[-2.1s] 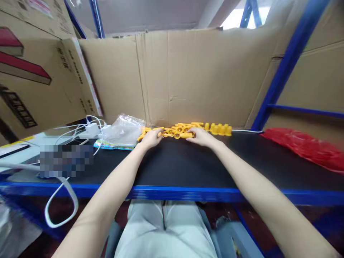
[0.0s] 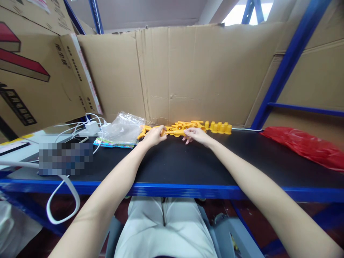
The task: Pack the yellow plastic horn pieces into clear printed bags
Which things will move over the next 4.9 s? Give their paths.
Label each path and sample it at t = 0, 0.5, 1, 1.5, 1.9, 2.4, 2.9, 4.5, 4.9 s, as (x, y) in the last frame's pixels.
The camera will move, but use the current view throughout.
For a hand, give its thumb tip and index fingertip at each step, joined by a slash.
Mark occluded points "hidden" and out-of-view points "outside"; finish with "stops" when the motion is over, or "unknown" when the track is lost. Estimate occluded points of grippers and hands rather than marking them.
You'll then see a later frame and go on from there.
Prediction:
yellow horn stem with spring: (168, 132) (168, 132) (169, 132) (168, 133) (168, 133) (170, 131) (179, 113) hidden hidden
yellow horn bell: (180, 133) (179, 132) (180, 133) (179, 133) (180, 133) (181, 130) (191, 112) hidden hidden
left hand: (166, 135)/(166, 131) (165, 135)/(166, 131) (166, 135)/(167, 131) (166, 136)/(166, 131) (166, 136)/(166, 131) (168, 134)/(168, 127) (159, 131)/(160, 130) (147, 138)/(148, 134) (150, 134)/(151, 131)
right hand: (183, 131)/(183, 135) (183, 133)/(183, 133) (183, 128)/(185, 137) (182, 134)/(183, 131) (182, 131)/(183, 135) (184, 128)/(184, 130) (186, 115)/(191, 111) (217, 122)/(217, 117) (214, 130)/(215, 125)

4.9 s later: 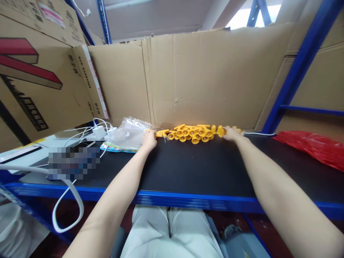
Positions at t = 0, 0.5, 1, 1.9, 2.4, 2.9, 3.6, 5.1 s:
yellow horn stem with spring: hidden (162, 132) (161, 132) (168, 137) (169, 138) stops
yellow horn bell: (221, 132) (220, 140) (211, 139) (190, 137) (191, 138) (185, 137) stops
left hand: (155, 138)/(156, 135) (161, 136)/(161, 134) (160, 135)/(160, 133) (167, 140)/(167, 136) (168, 140)/(167, 137) stops

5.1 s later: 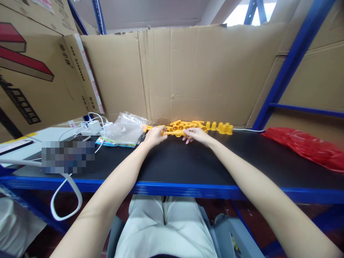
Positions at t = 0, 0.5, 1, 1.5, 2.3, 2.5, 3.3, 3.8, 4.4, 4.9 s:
yellow horn stem with spring: (168, 133) (168, 133) (168, 132) (169, 133) (168, 133) (168, 132) (169, 131) (179, 112) (171, 120) hidden
yellow horn bell: (180, 133) (179, 133) (180, 132) (180, 133) (180, 133) (180, 132) (180, 130) (188, 113) hidden hidden
left hand: (165, 135)/(166, 132) (165, 135)/(166, 132) (165, 135)/(166, 132) (166, 135)/(166, 132) (165, 135)/(165, 131) (166, 135)/(165, 132) (168, 135)/(166, 128) (159, 130)/(160, 130) (157, 136)/(161, 132) (159, 138)/(160, 138)
right hand: (182, 130)/(183, 135) (182, 132)/(183, 135) (181, 136)/(183, 131) (182, 129)/(184, 137) (181, 138)/(180, 127) (181, 137)/(179, 130) (181, 133)/(181, 128) (182, 117)/(185, 111) (168, 127)/(168, 127) (177, 121)/(175, 113)

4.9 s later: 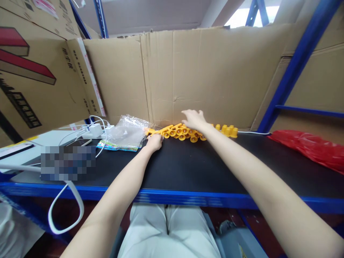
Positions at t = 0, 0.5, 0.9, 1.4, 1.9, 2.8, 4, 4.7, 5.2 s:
yellow horn stem with spring: hidden hidden hidden (161, 134) (171, 136) (169, 139) (171, 137) stops
yellow horn bell: hidden hidden (225, 131) (223, 134) (209, 123) (186, 143) (186, 137) stops
left hand: (161, 141)/(162, 142) (158, 142)/(161, 143) (158, 138)/(161, 136) (161, 127)/(161, 125) (175, 140)/(177, 137) (164, 142)/(167, 136) (170, 140)/(170, 135) (170, 140)/(169, 138) (168, 139)/(169, 135)
right hand: (180, 124)/(177, 115) (224, 131)/(224, 124) (226, 132)/(229, 128) (217, 138)/(224, 135) (208, 128)/(211, 124) (188, 147)/(187, 145) (185, 141)/(182, 136) (186, 141)/(182, 136) (187, 131)/(185, 136)

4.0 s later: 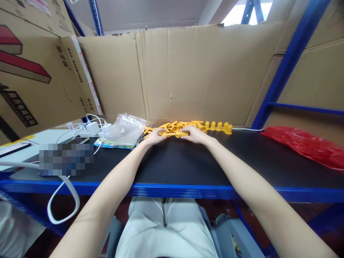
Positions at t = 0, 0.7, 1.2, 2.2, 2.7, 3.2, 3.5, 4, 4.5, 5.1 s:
right hand: (181, 138)/(178, 134) (181, 138)/(178, 133) (182, 129)/(181, 134) (182, 136)/(182, 134) (183, 127)/(183, 140) (183, 135)/(180, 130) (182, 133)/(181, 132) (182, 133)/(181, 132) (182, 135)/(181, 132) (181, 131)/(181, 135)

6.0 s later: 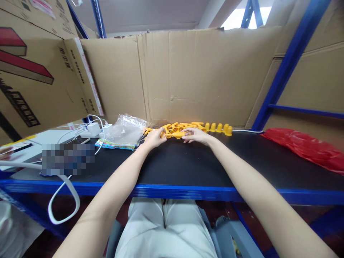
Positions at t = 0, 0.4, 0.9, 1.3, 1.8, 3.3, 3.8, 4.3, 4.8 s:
yellow horn stem with spring: (168, 135) (168, 134) (168, 134) (169, 128) (168, 114) hidden hidden hidden hidden
yellow horn bell: (180, 134) (179, 134) (179, 133) (182, 128) (177, 119) hidden hidden hidden hidden
yellow horn stem with spring: hidden hidden hidden hidden hidden (153, 143) (159, 145) (163, 144) (168, 138)
yellow horn bell: (228, 131) (228, 131) (228, 131) (228, 131) (228, 131) (228, 131) (227, 130) (225, 131) (200, 127)
left hand: (165, 137)/(166, 133) (165, 137)/(165, 133) (165, 137)/(165, 132) (166, 132)/(163, 121) (155, 130)/(156, 123) (156, 140)/(155, 141) (156, 137)/(155, 136) (156, 147)/(158, 145) (162, 141)/(163, 138)
right hand: (182, 138)/(181, 132) (182, 138)/(181, 132) (181, 136)/(181, 132) (184, 130)/(184, 126) (177, 121)/(174, 116) unknown

